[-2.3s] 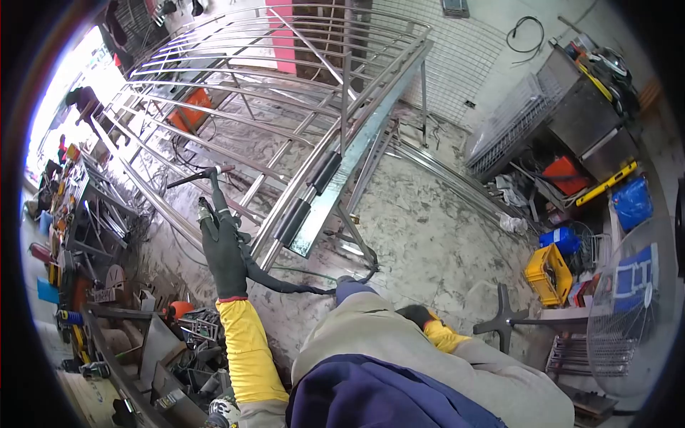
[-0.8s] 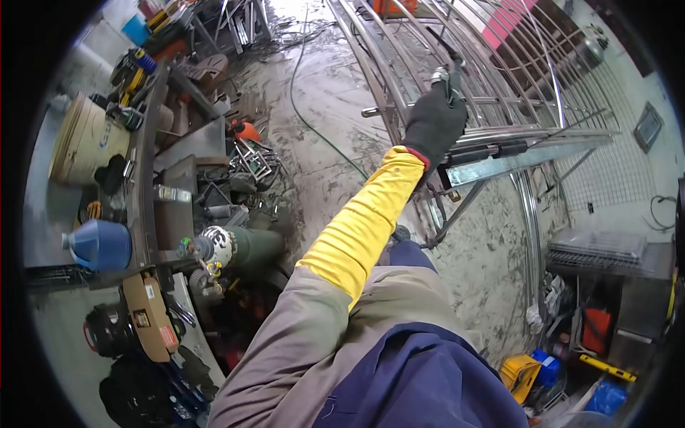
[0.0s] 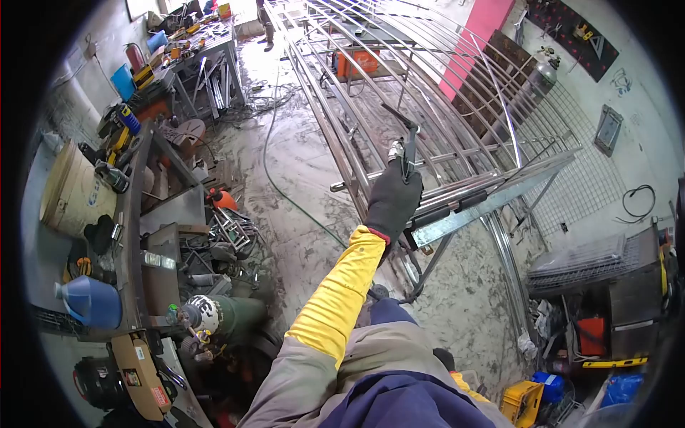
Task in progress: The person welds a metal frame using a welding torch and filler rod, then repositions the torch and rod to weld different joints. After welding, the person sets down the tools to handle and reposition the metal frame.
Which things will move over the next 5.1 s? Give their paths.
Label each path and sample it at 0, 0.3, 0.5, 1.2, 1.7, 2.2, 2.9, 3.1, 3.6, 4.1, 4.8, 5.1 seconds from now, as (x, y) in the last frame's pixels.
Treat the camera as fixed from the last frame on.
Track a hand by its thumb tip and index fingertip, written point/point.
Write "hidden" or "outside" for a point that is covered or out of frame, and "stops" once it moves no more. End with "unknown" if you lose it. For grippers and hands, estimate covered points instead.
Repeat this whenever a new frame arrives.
black TIG welding torch: (410, 150) (410, 149) (410, 151) (410, 151) (410, 150) (410, 149) (411, 150) (411, 152) (411, 151) (327, 228) (307, 268) (350, 270)
thin filler rod: hidden hidden hidden hidden hidden hidden hidden hidden hidden (487, 275) (463, 279) (411, 276)
left hand: (417, 174)/(401, 153) (416, 172)/(405, 166) (417, 174)/(404, 168) (417, 174)/(404, 170) (416, 175)/(405, 168) (416, 175)/(401, 158) (414, 175)/(400, 154) (414, 174)/(405, 165) (415, 174)/(404, 164) (312, 243)/(335, 241) (294, 286)/(316, 285) (345, 298)/(341, 276)
right hand: (423, 355)/(428, 354) (420, 358)/(424, 356) (419, 357)/(424, 356) (424, 357)/(429, 356) (423, 359)/(426, 358) (425, 356)/(430, 355) (421, 358)/(423, 357) (419, 359)/(421, 358) (423, 358)/(424, 358) (503, 284)/(493, 285) (415, 237)/(397, 241) (374, 246)/(347, 246)

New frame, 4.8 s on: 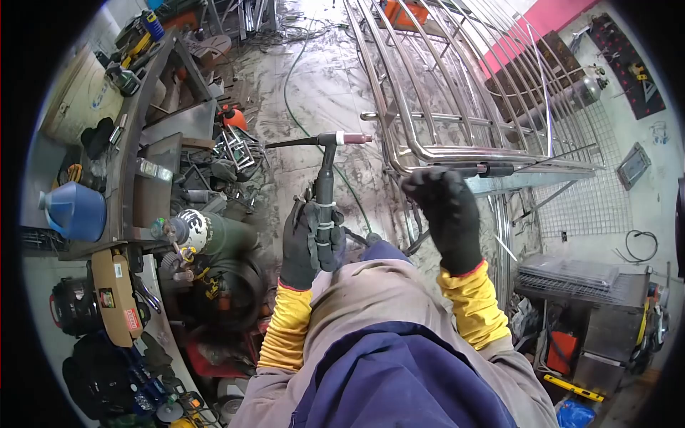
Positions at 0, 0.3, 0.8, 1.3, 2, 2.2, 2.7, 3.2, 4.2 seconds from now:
black TIG welding torch: (324, 187) (373, 199) (382, 216) (394, 200) (397, 199) stops
thin filler rod: (495, 238) (440, 221) (414, 238) (430, 203) (427, 199) stops
left hand: (306, 205)/(330, 208) (359, 230)/(359, 205) (341, 231)/(337, 224) (383, 215)/(380, 220) (388, 206)/(392, 216) (394, 202)/(400, 216) (391, 200)/(394, 212) (389, 198)/(395, 211) (389, 204)/(393, 212)
right hand: (455, 179)/(435, 178) (410, 177)/(377, 171) (376, 215)/(375, 221) (404, 182)/(388, 192) (403, 193)/(398, 195) (405, 189)/(398, 193) stops

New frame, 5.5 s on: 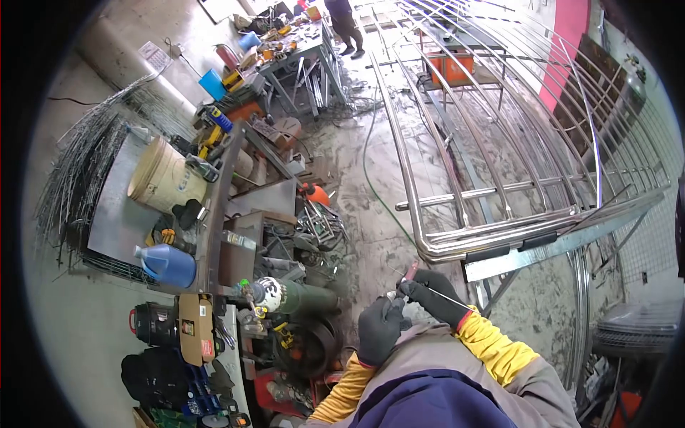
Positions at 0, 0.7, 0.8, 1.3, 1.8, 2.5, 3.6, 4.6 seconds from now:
black TIG welding torch: (400, 297) (396, 299) (394, 297) (398, 302) (371, 301) (330, 311) (327, 272) (450, 169)
thin filler rod: (439, 293) (436, 293) (438, 295) (448, 295) (432, 296) (474, 287) hidden hidden
large stainless steel tube frame: (492, 112) (492, 112) (492, 112) (492, 112) (492, 112) (492, 112) (492, 112) (534, 121)
left hand: (399, 304)/(399, 301) (398, 331)/(398, 317) (397, 331)/(397, 318) (380, 316)/(385, 319) (381, 328)/(381, 319) (346, 338)/(351, 335) (345, 315)/(353, 317) (456, 211)/(451, 213)
right hand: (406, 285)/(402, 290) (401, 292)/(394, 295) (400, 293)/(394, 296) (403, 292)/(399, 298) (395, 287)/(379, 296) (495, 298)/(484, 289) (593, 279)/(589, 270) (605, 183)/(605, 171)

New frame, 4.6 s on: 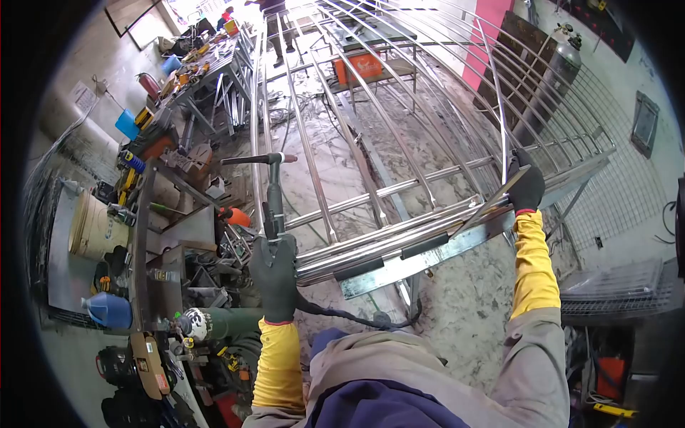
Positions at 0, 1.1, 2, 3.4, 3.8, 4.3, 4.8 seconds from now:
black TIG welding torch: (274, 198) (282, 200) (286, 201) (236, 330) (249, 329) (263, 332) (252, 355)
large stainless steel tube frame: (396, 112) (417, 115) (407, 141) (401, 136) stops
left hand: (284, 241)/(284, 242) (286, 237)/(282, 242) (293, 235)/(290, 242) (264, 349)/(267, 340) (271, 344)/(275, 339) (283, 348)/(290, 345) (272, 365)/(281, 360)
right hand: (516, 163)/(516, 149) (516, 157)/(517, 151) (516, 153)/(519, 144) (550, 207)/(548, 195) (526, 249)/(521, 221) (389, 188)/(385, 185) (387, 194)/(387, 192)

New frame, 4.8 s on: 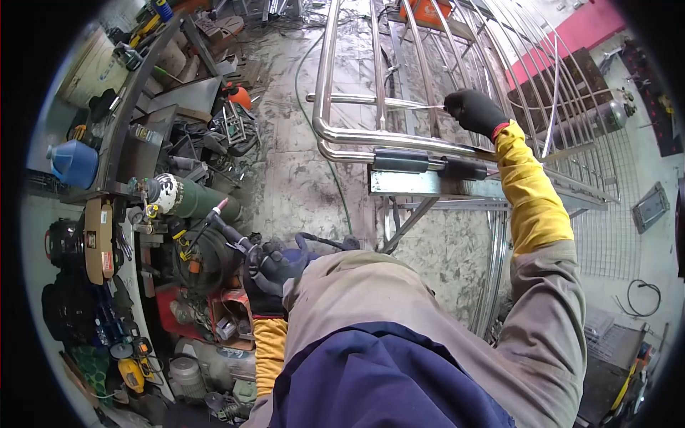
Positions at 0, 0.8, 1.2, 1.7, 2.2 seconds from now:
black TIG welding torch: (230, 233) (259, 209) (274, 214) (274, 211) (234, 213)
thin filler rod: (423, 107) (477, 199) (476, 187) (474, 187) (509, 205)
left hand: (251, 251)/(263, 247) (277, 232)/(286, 235) (286, 240)/(293, 248) (285, 234)/(293, 243) (262, 233)/(273, 234)
right hand: (451, 111)/(448, 110) (493, 204)/(493, 199) (492, 193)/(491, 189) (491, 193)/(490, 185) (517, 219)/(520, 211)

